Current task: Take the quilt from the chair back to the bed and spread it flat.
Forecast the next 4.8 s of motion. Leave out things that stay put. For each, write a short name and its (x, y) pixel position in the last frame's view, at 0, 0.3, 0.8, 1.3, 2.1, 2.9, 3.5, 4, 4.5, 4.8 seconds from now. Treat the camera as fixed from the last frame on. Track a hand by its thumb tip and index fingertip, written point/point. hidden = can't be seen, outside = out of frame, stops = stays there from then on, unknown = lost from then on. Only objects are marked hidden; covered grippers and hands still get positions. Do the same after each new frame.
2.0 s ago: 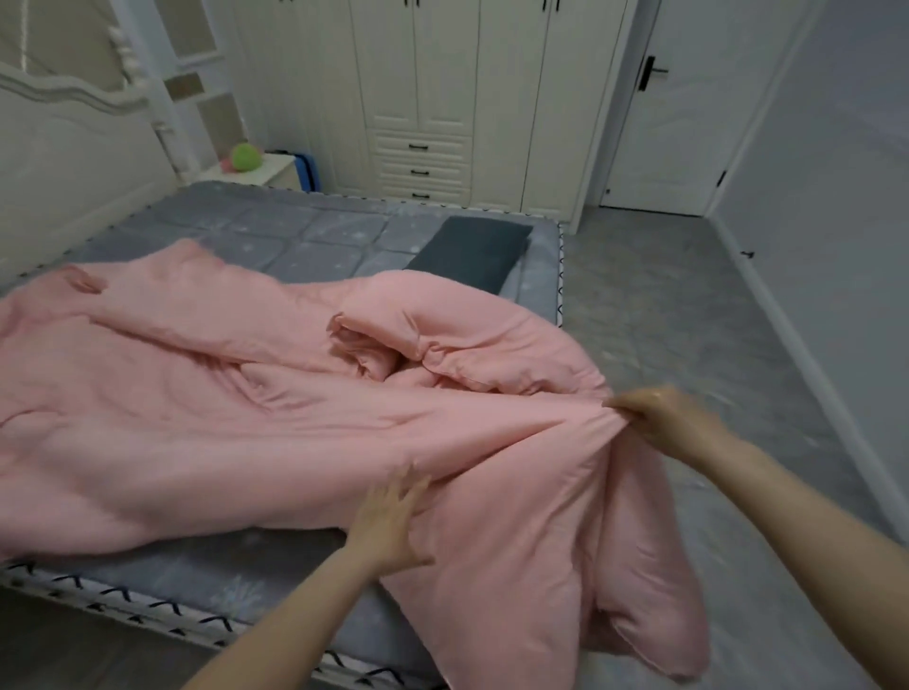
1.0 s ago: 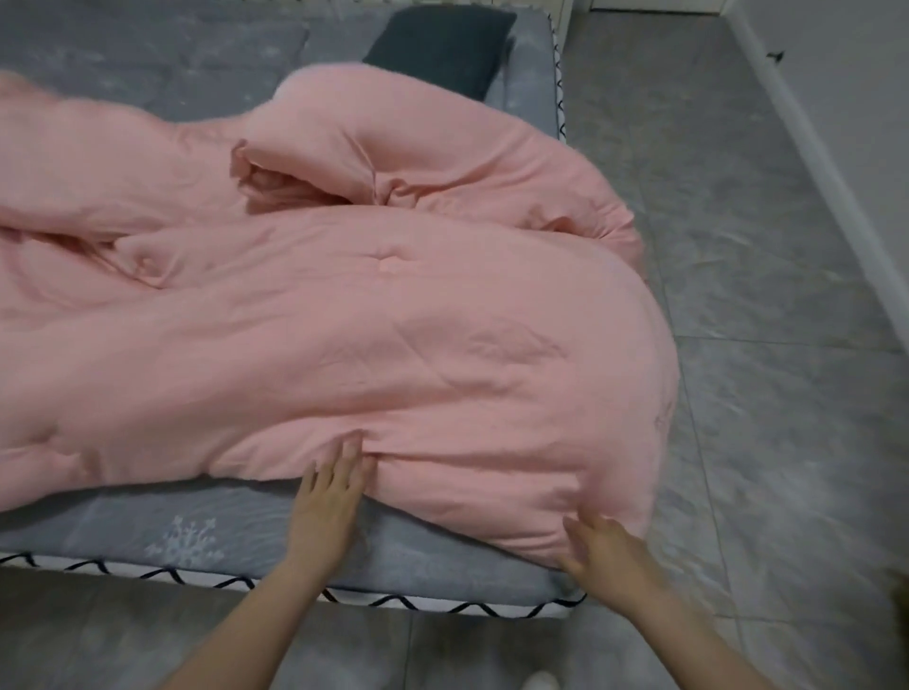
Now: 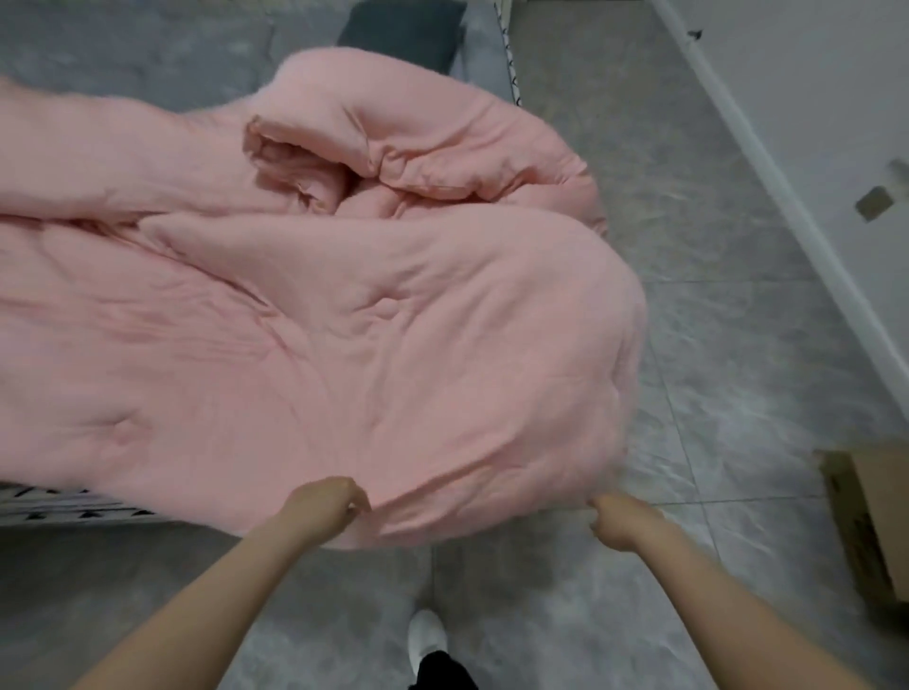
pink quilt: (327, 306) (272, 273) (272, 273) (272, 273) (272, 273) (272, 273) outside outside outside outside
left hand: (362, 508)/(371, 501) (311, 464)/(311, 442) outside outside outside outside outside outside outside outside
right hand: (598, 517)/(585, 500) (585, 417)/(578, 401) (8, 386)/(14, 349) outside outside outside outside outside outside outside

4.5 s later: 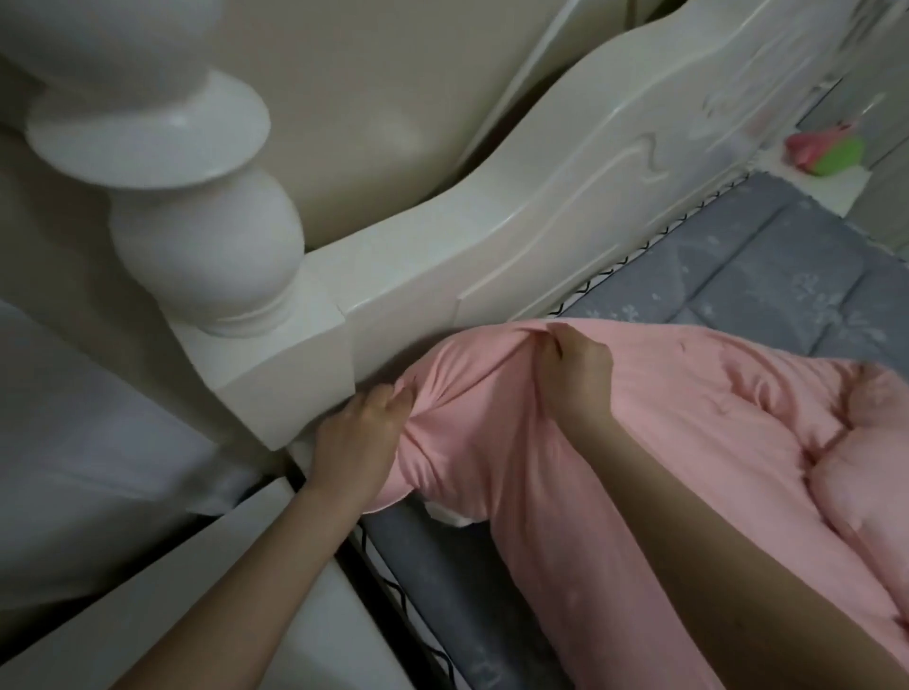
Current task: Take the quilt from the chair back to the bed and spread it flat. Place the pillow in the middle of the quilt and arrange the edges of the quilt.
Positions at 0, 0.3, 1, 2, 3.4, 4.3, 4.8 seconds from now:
pink quilt: (696, 469) (650, 525) (681, 572) outside outside stops
left hand: (376, 425)/(395, 397) (352, 479)/(370, 465) (448, 581)/(434, 535) outside unknown
right hand: (553, 335)/(541, 333) (483, 475)/(488, 473) outside/(653, 668) outside unknown

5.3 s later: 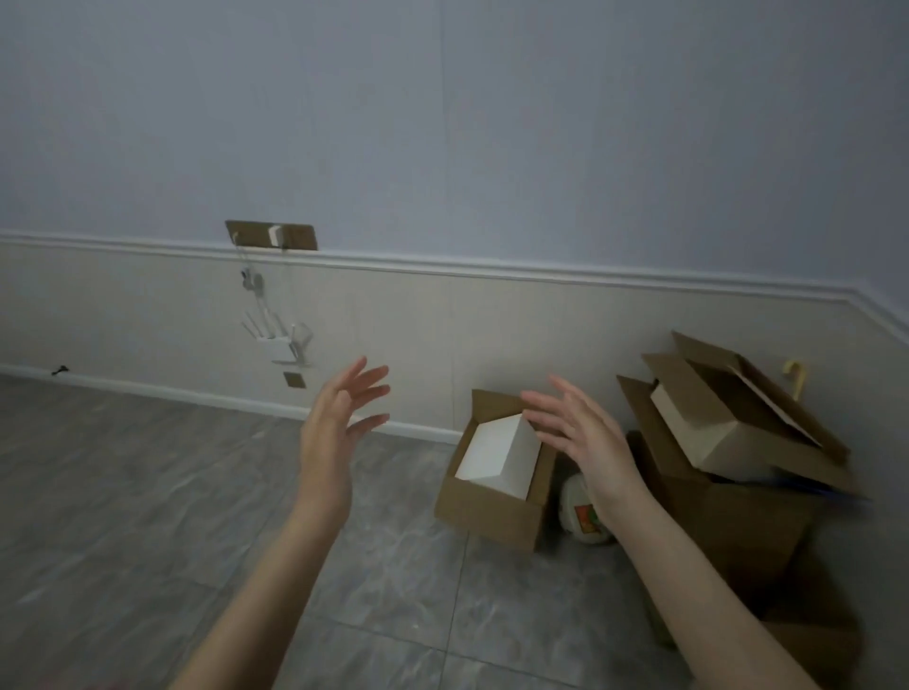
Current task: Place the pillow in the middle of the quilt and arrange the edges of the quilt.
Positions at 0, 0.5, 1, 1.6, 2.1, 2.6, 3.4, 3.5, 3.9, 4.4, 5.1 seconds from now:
left hand: (358, 381)/(369, 360) (252, 276)/(266, 276) outside/(27, 298) outside outside outside outside outside outside outside unknown
right hand: (563, 391)/(544, 374) (398, 256)/(379, 257) (124, 263)/(110, 288) outside outside outside outside outside outside outside unknown

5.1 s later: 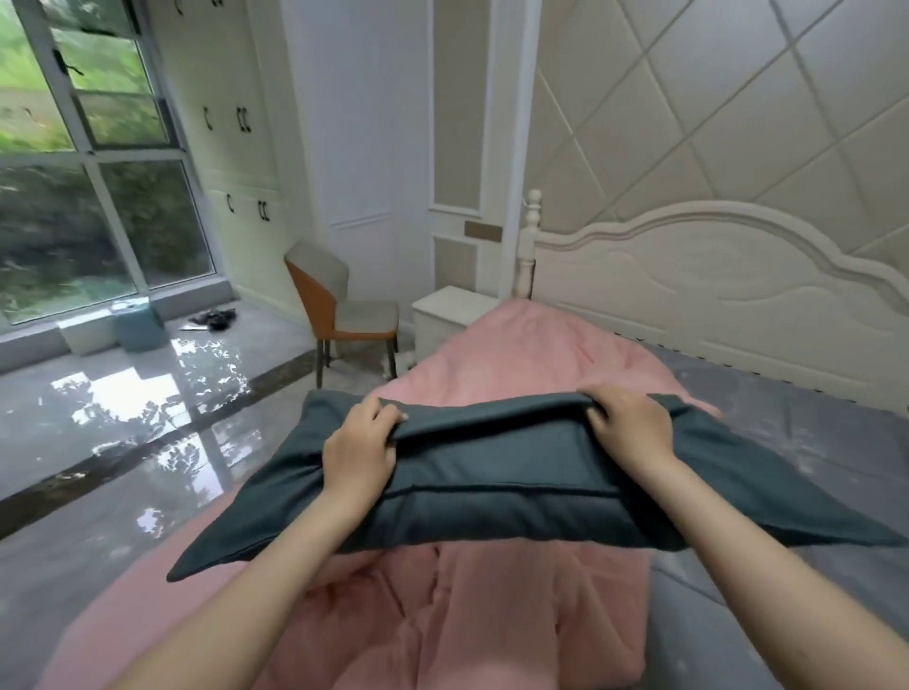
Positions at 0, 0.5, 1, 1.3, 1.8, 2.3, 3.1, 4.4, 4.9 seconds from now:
pink quilt: (483, 569) (483, 569) (483, 569) (433, 561) (443, 550) (473, 619) (436, 664) outside outside
dark green pillow: (504, 477) (405, 464) stops
left hand: (380, 442)/(393, 428) (402, 456)/(391, 439) (438, 541)/(429, 525) (411, 578)/(407, 558) (515, 660)/(497, 612) outside outside outside outside
right hand: (591, 405)/(581, 392) (522, 466)/(529, 451) (495, 561)/(534, 532) (521, 625)/(525, 631) outside outside outside outside outside

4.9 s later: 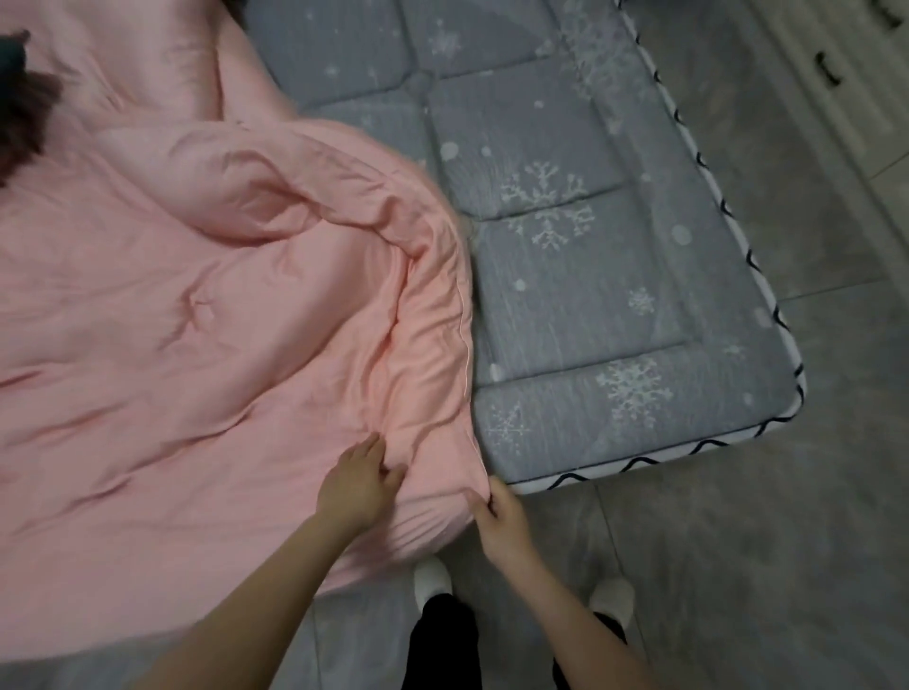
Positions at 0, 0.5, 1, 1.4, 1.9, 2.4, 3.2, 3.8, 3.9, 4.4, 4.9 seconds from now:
pink quilt: (227, 356) (368, 258) (610, 195) outside stops
left hand: (403, 460)/(383, 432) (656, 350)/(565, 316) (824, 291)/(723, 253) (850, 256)/(718, 256) outside outside outside outside outside outside (324, 13)/(298, 35)
right hand: (464, 495)/(476, 506) (754, 282)/(750, 301) outside (855, 215)/(842, 237) outside outside outside outside outside outside outside

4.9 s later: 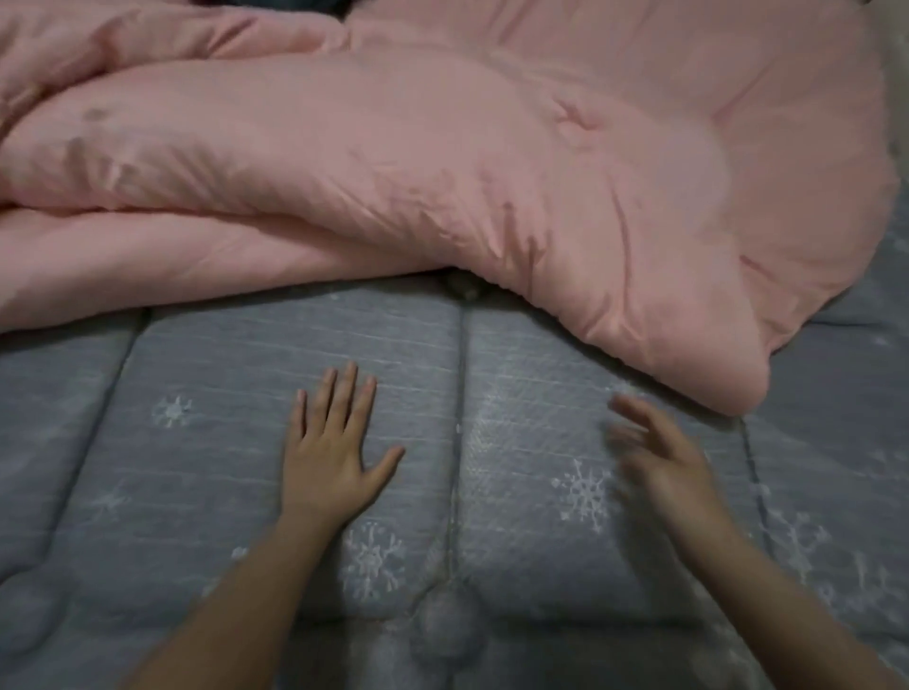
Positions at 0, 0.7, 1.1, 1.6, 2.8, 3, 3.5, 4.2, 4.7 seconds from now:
pink quilt: (426, 156) (376, 131) (400, 154) (458, 249) (704, 551) (768, 545) hidden hidden hidden
left hand: (398, 445)/(369, 381) (397, 457)/(373, 373) (399, 453)/(374, 375) (382, 503)/(369, 444) outside outside outside unknown
right hand: (623, 451)/(604, 392) (482, 159)/(555, 63) (507, 182)/(529, 165) (573, 414)/(604, 364) outside outside unknown

